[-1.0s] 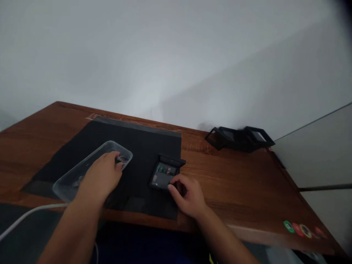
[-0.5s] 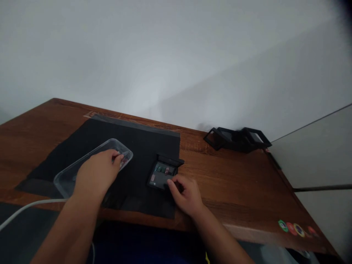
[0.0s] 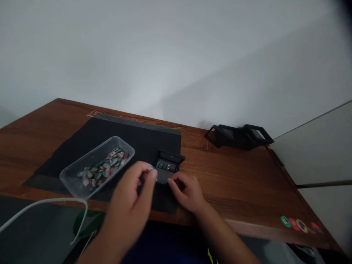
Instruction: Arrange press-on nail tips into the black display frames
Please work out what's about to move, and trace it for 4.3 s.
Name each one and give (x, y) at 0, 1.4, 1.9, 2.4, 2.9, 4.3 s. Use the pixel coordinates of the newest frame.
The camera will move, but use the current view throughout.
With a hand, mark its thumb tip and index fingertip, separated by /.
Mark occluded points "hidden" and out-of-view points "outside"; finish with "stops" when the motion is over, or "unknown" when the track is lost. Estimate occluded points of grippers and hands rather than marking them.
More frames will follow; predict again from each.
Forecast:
black hinged display frame: (166, 169) (166, 169) (166, 169) (166, 169) (166, 169) (177, 163)
dark decorated press-on nail tip: (151, 169) (182, 170) (183, 170) (174, 169) (173, 167) (183, 158)
left hand: (154, 170)/(153, 173) (131, 204)/(122, 188) unknown
right hand: (169, 180)/(171, 185) (180, 175)/(180, 166) (181, 175)/(181, 165) (178, 176)/(177, 167) (179, 176)/(177, 168) (179, 167)/(177, 158)

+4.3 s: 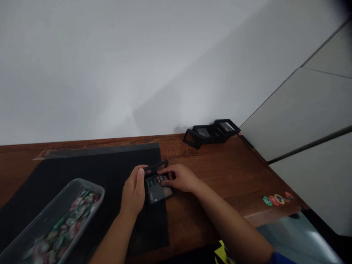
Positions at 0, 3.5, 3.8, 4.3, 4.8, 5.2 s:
left hand: (141, 168)/(148, 168) (147, 173)/(148, 170) (142, 172)/(144, 164) (148, 174)/(140, 164) (149, 177)/(144, 165) (149, 176)/(147, 170)
right hand: (163, 185)/(159, 175) (205, 161)/(200, 152) (167, 179)/(165, 158) (165, 169)/(165, 170) (168, 172)/(166, 170) (167, 173)/(169, 173)

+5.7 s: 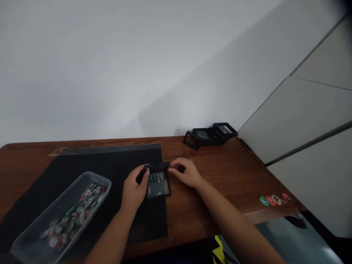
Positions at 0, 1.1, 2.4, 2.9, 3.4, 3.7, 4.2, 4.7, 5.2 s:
dark glossy press-on nail tip: hidden hidden hidden hidden (133, 197) (165, 205) (156, 195) (164, 189) (161, 184)
right hand: (169, 170)/(170, 168) (168, 169)/(168, 170) (170, 165)/(165, 161) (169, 168)/(164, 163) (169, 167)/(164, 163) (169, 168)/(165, 162) (175, 171)/(167, 159) (164, 189)/(168, 174) (164, 187)/(161, 185)

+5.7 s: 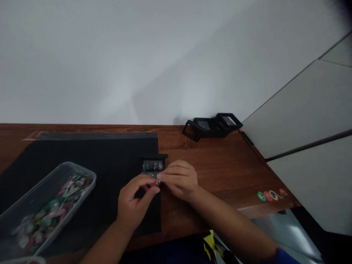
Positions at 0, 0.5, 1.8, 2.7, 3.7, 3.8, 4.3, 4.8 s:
dark glossy press-on nail tip: (158, 182) (153, 179) (152, 177) (151, 176) stops
left hand: (156, 187)/(156, 183) (154, 186)/(154, 183) (142, 174)/(145, 176) (131, 169)/(134, 170) (128, 171)/(133, 170) (116, 175)/(125, 169) (19, 205)/(49, 190) (54, 190)/(58, 186)
right hand: (162, 178)/(158, 178) (160, 182)/(153, 182) (152, 187)/(151, 174) (148, 182)/(150, 173) (151, 181)/(151, 180) (151, 181)/(152, 181) (156, 178)/(146, 175) (150, 179)/(147, 175)

